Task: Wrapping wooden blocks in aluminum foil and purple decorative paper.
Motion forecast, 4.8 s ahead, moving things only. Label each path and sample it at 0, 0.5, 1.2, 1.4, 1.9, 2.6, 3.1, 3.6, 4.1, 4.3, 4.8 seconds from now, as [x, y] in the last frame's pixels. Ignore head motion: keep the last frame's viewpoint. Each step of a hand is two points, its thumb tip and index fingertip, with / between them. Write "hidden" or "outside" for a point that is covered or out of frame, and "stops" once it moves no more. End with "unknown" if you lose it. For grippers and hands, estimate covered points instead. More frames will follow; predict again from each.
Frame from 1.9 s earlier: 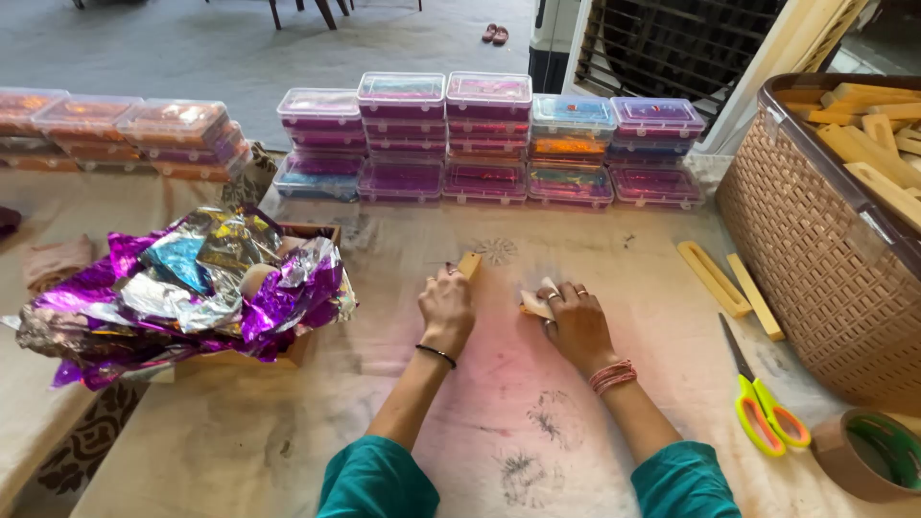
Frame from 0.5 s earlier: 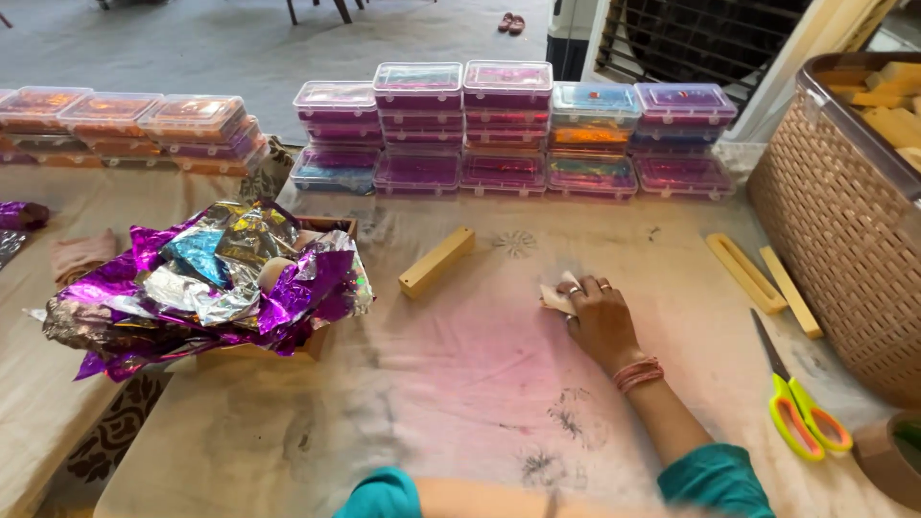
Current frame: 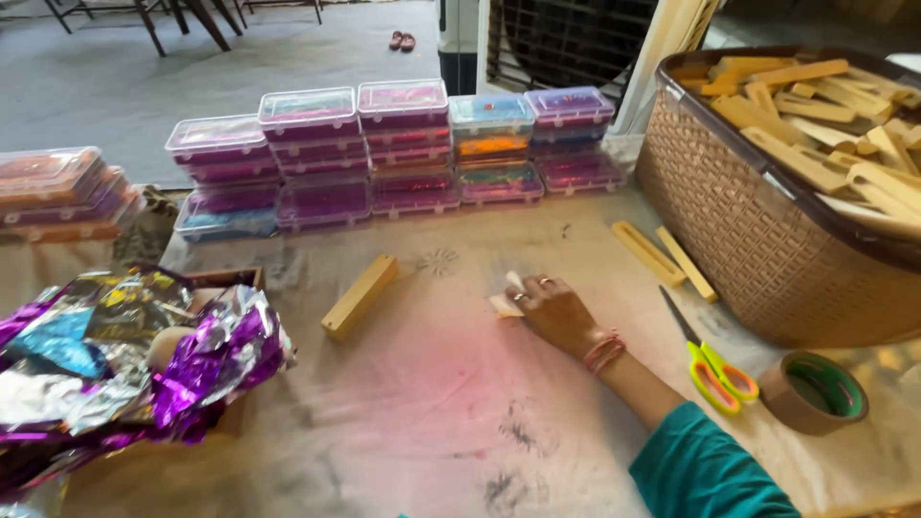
pale wiping cloth: [507, 298] [625, 237] [506, 274] [480, 291] [492, 278] [473, 286] [490, 274] [501, 271] [530, 261] [531, 257] [515, 254]
slotted wooden block: [648, 252] [683, 272] [488, 287] [505, 283] [500, 279] [500, 281] [503, 282] [495, 284] [497, 282] [500, 286] [499, 295]
right hand: [528, 302]/[517, 288] [632, 248]/[632, 228] [508, 291]/[506, 267] [498, 309]/[488, 288] [509, 302]/[501, 282] [489, 312]/[474, 285] [498, 303]/[485, 272] [508, 301]/[492, 273] [545, 272]/[545, 251] [543, 270]/[547, 248] [527, 285]/[520, 261]

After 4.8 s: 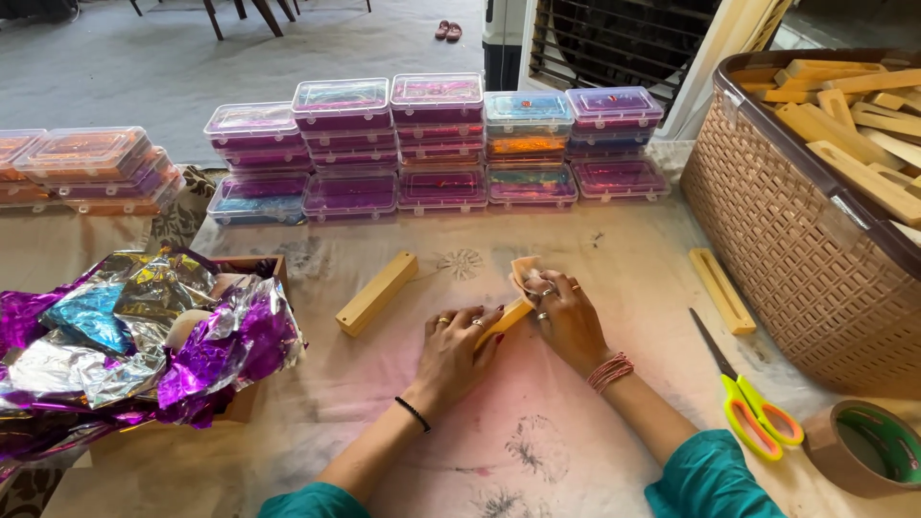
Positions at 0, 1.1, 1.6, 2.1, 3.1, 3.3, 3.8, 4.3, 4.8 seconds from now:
pale wiping cloth: [525, 273] [516, 287] [517, 286] [517, 285] [510, 290] [517, 285] [525, 278] [527, 278] [483, 316]
slotted wooden block: [504, 321] [490, 320] [489, 320] [492, 318] [484, 324] [485, 319] [492, 314] [490, 312] [507, 310]
right hand: [537, 307]/[530, 282] [510, 320]/[505, 298] [513, 317]/[507, 293] [516, 315]/[510, 295] [510, 318]/[501, 293] [516, 323]/[510, 286] [525, 320]/[515, 288] [531, 309]/[526, 290] [497, 345]/[478, 322]

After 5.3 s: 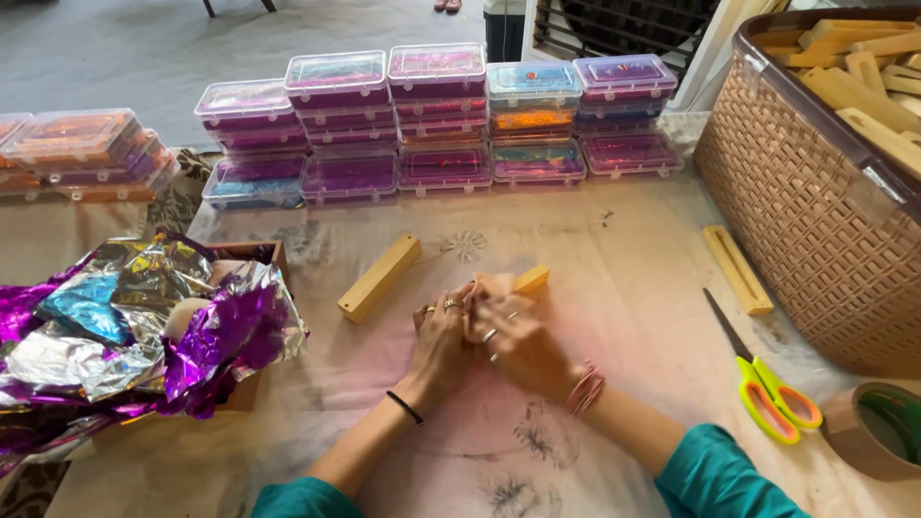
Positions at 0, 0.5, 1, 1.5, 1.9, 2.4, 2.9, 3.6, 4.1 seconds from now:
pale wiping cloth: [491, 299] [516, 271] [527, 261] [533, 268] [489, 273] [515, 269] [490, 281] [509, 276] [471, 317]
slotted wooden block: [511, 292] [493, 299] [496, 297] [499, 293] [479, 294] [519, 323] [501, 325] [485, 321] [473, 307]
left hand: [476, 326]/[470, 284] [477, 321]/[470, 287] [476, 323]/[471, 286] [472, 316]/[474, 294] [454, 298]/[465, 287] [486, 305]/[510, 315] [488, 318]/[494, 300] [485, 324]/[505, 303] [460, 298]/[487, 298]
right hand: [503, 334]/[487, 318] [510, 308]/[503, 276] [538, 282]/[532, 253] [536, 278]/[534, 261] [512, 315]/[487, 288] [534, 296]/[514, 260] [512, 316]/[497, 277] [524, 288]/[518, 267] [500, 348]/[477, 312]

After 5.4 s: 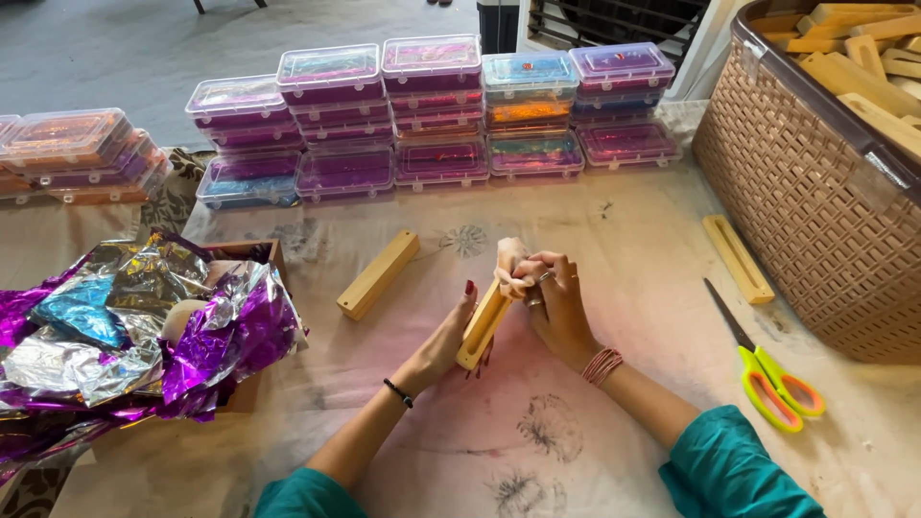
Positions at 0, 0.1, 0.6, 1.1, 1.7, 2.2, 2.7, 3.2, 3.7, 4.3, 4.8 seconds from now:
pale wiping cloth: [512, 266] [499, 269] [531, 260] [496, 274] [468, 325] [522, 275] [474, 319] [469, 351] [531, 265] [529, 273] [588, 235]
slotted wooden block: [486, 321] [477, 317] [498, 316] [486, 324] [471, 288] [495, 326] [477, 328] [467, 299] [494, 327] [479, 309] [435, 274]
left hand: [464, 291]/[493, 322] [461, 286]/[490, 324] [488, 307]/[513, 317] [478, 295]/[501, 305] [444, 282]/[490, 290] [504, 323]/[511, 328] [471, 300]/[498, 322] [451, 284]/[479, 295] [503, 323]/[506, 343] [483, 299]/[498, 302] [432, 312]/[440, 269]
right hand: [531, 291]/[520, 272] [518, 308]/[507, 290] [538, 268]/[531, 265] [508, 308]/[507, 283] [494, 353]/[468, 327] [539, 272]/[531, 272] [493, 346]/[485, 305] [483, 372]/[477, 352] [522, 283]/[523, 265] [534, 269]/[532, 278] [596, 248]/[608, 226]

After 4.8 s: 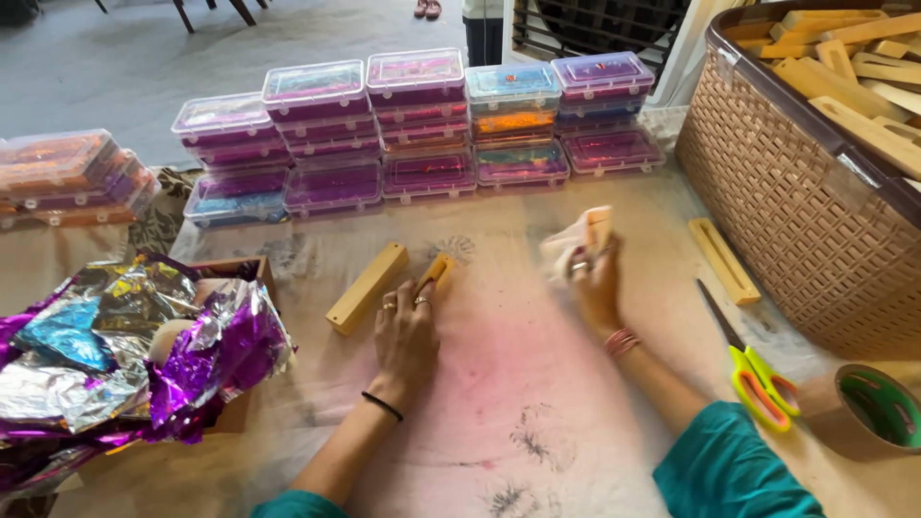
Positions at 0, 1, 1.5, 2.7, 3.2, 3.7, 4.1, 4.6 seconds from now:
pale wiping cloth: [576, 242] [651, 230] [605, 259] [541, 290] [519, 291] [517, 290] [498, 331] [506, 310]
slotted wooden block: [426, 285] [402, 302] stops
slotted wooden block: [722, 260] [721, 267] [656, 272] [508, 320] [494, 320] [494, 315] [510, 302] [506, 311]
left hand: [423, 324]/[430, 279] [453, 323]/[446, 283] [456, 324]/[447, 283] [495, 346]/[486, 314] [491, 337]/[485, 309] [481, 333]/[480, 296] [494, 350]/[482, 303] [491, 355]/[473, 290]
right hand: [585, 254]/[595, 232] [653, 240]/[661, 224] [607, 265]/[610, 252] [549, 319]/[537, 292] [536, 334]/[521, 306] [529, 343]/[515, 310] [525, 383]/[504, 348] [523, 357]/[509, 316]

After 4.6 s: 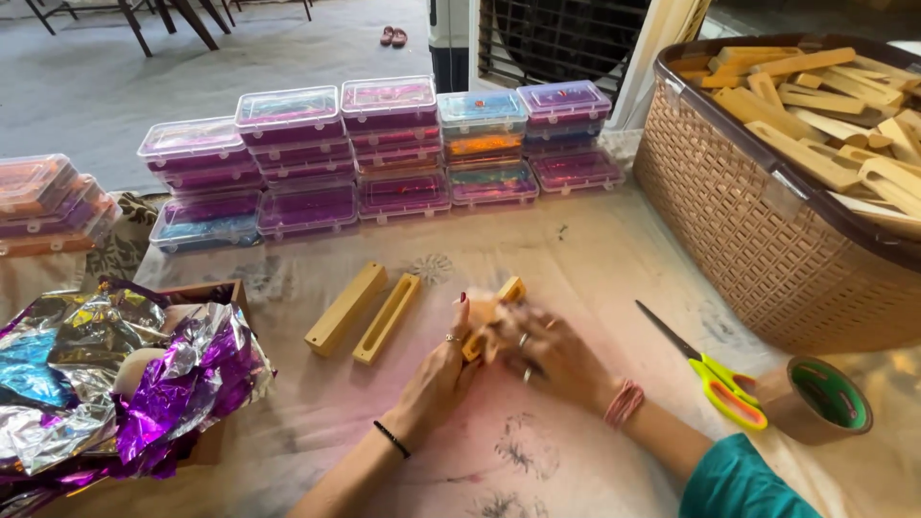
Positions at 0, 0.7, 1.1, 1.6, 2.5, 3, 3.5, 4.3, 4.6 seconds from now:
pale wiping cloth: [489, 319] [481, 314] [502, 284] [480, 302] [489, 290] [500, 278] [471, 299] [486, 284] [520, 275]
left hand: [476, 363]/[457, 300] [472, 354]/[453, 293] [475, 355]/[454, 298] [474, 351]/[453, 292] [467, 349]/[463, 305] [462, 335]/[451, 301] [456, 324]/[466, 325] [472, 340]/[468, 312] [478, 343]/[473, 314]
right hand: [507, 365]/[493, 325] [496, 365]/[493, 311] [509, 353]/[496, 329] [492, 368]/[485, 336] [503, 348]/[492, 314] [509, 346]/[497, 301] [497, 361]/[489, 311] [498, 351]/[506, 295] [504, 335]/[519, 282]

